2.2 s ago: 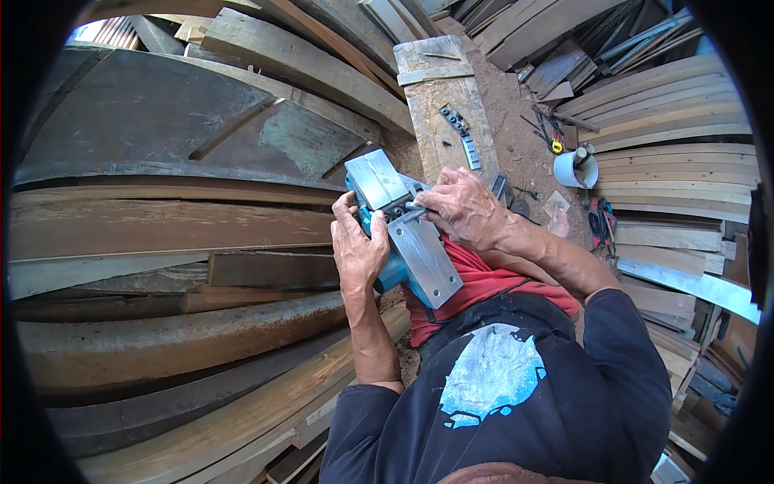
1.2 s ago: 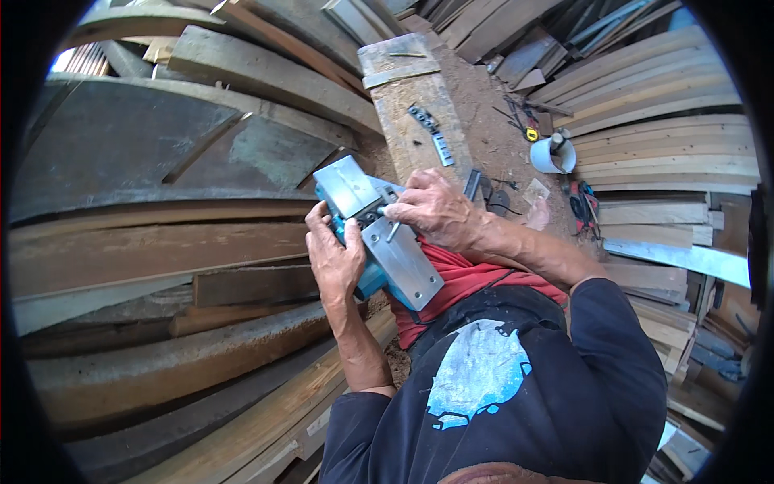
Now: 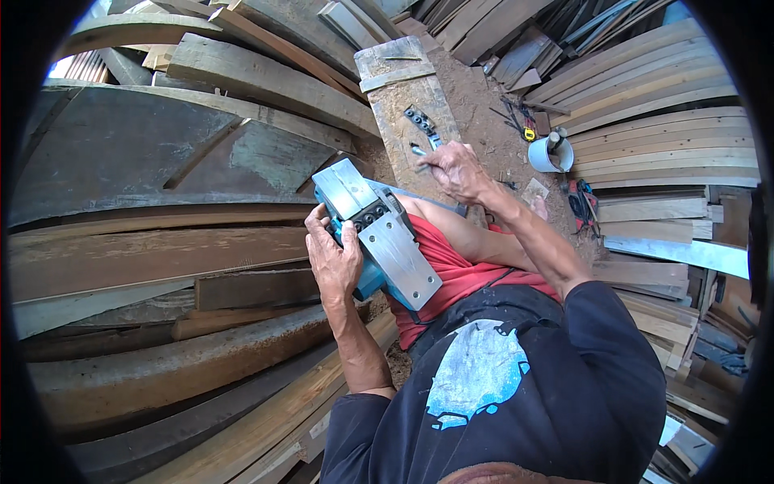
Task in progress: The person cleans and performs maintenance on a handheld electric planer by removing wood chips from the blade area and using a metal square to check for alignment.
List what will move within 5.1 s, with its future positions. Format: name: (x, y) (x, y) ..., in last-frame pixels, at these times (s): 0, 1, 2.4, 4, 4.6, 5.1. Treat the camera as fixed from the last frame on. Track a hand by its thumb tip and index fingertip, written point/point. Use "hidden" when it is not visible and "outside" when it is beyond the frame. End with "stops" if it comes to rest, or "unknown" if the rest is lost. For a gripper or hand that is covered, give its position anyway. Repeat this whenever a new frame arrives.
metal T-handle socket wrench: (424, 157) (438, 177) stops
metal try square with black handle: (433, 201) (460, 202) (424, 263) (425, 264) (427, 263) (403, 277)
left hand: (347, 223)/(322, 207) (334, 239)/(340, 219) (335, 241)/(341, 223) unknown
right hand: (429, 168)/(420, 163) (468, 183)/(478, 175) (477, 264)/(475, 253) (476, 269)/(473, 258) (476, 269)/(473, 259) (467, 285)/(463, 274)

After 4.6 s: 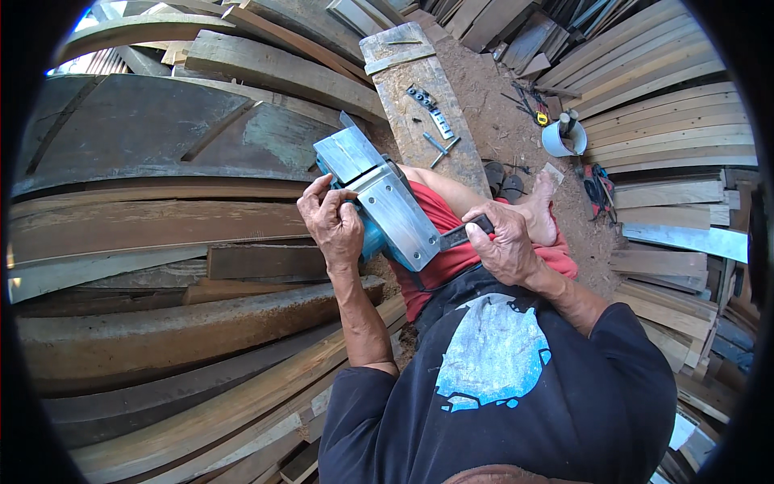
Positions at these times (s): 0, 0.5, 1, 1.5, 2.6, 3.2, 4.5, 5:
metal T-handle socket wrench: (441, 148) (441, 148) (441, 148) (441, 148) (441, 148) (436, 138) (386, 166) (384, 163)
metal try square with black handle: (422, 223) (385, 241) (371, 247) (373, 245) (423, 165) (459, 150) stops
left hand: (341, 208)/(352, 193) (334, 204)/(344, 186) (337, 205)/(345, 187) (339, 207)/(350, 190) (343, 193)/(324, 183) stops
right hand: (472, 228)/(469, 219) (460, 242)/(457, 231) (453, 249)/(450, 239) (452, 250)/(449, 238) (470, 163)/(476, 143) (445, 156)/(439, 150) (397, 175)/(400, 168) (396, 169)/(398, 168)

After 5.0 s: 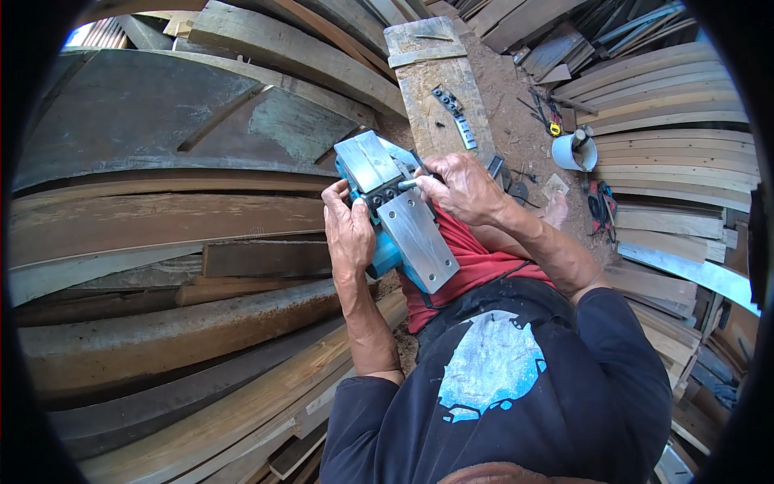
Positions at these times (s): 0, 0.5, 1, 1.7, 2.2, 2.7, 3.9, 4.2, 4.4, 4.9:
metal T-handle socket wrench: (416, 181) (452, 143) (460, 153) stops
metal try square with black handle: (492, 171) (492, 171) (437, 171) (454, 181) (471, 190) (463, 170) (465, 166) (467, 160) (466, 156) (475, 147)
right hand: (422, 182)/(422, 180) (460, 158)/(455, 155) (460, 181)/(464, 172) (475, 190)/(468, 176) (491, 197)/(486, 183) (476, 173)/(473, 163) (492, 151)/(488, 141) (492, 135)/(488, 127) (492, 129)/(487, 122) (507, 117)/(499, 114)

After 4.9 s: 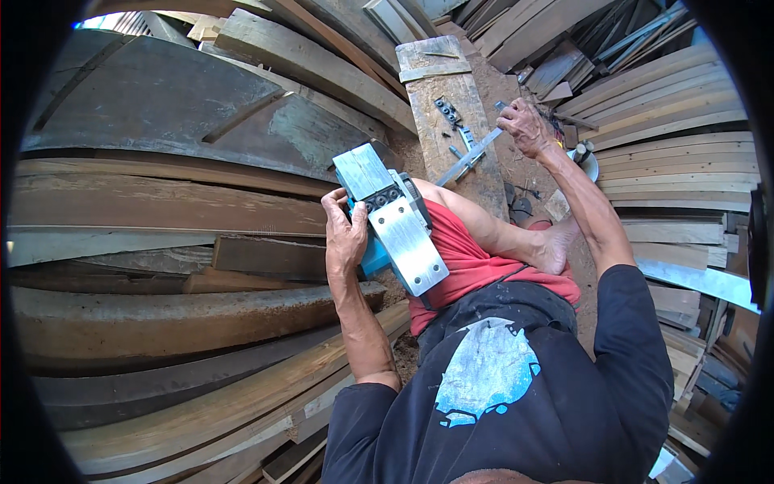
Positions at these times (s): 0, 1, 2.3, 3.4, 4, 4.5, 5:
metal try square with black handle: (476, 151) (592, 197) (477, 178) (511, 133) (481, 184) (492, 177) (492, 177)
left hand: (356, 203)/(342, 192) (360, 197)/(345, 188) (363, 197)/(349, 189) (367, 201)/(350, 189) (368, 201)/(348, 190) (366, 201)/(350, 189) (358, 213)/(365, 196)
right hand: (507, 129)/(500, 126) (534, 171)/(528, 151) (533, 232)/(509, 197) (537, 196)/(522, 169) (493, 213)/(485, 198) (489, 186)/(479, 173) (463, 177)/(461, 174)

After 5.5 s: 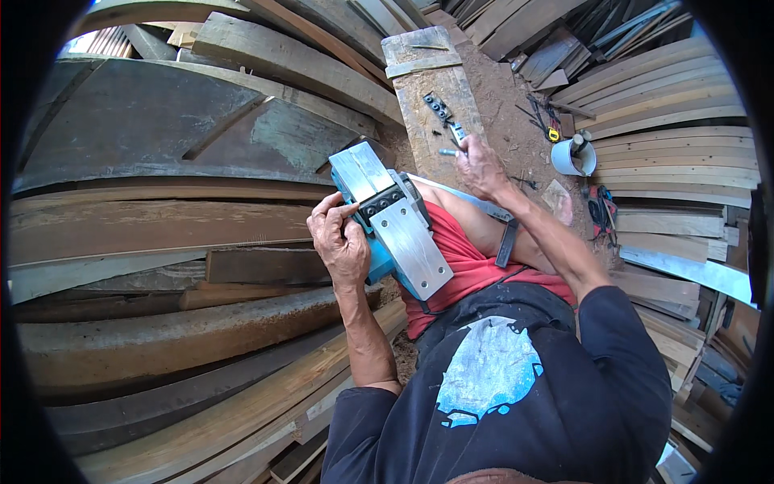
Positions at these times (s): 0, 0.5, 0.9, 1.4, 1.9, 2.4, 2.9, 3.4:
metal T-handle socket wrench: (455, 152) (424, 191) (420, 186) (457, 167) (447, 170) (415, 194) (455, 140) (463, 169)
left hand: (347, 224)/(355, 206) (348, 223)/(356, 205) (349, 222)/(357, 205) (350, 221)/(355, 204) (363, 203)/(337, 189) (370, 201)/(340, 187) (366, 201)/(340, 186) (356, 202)/(336, 191)
right hand: (458, 154)/(463, 147) (431, 204)/(416, 178) (427, 204)/(413, 179) (466, 177)/(451, 158) (459, 177)/(449, 161) (428, 198)/(418, 189) (461, 152)/(455, 148) (510, 224)/(493, 212)

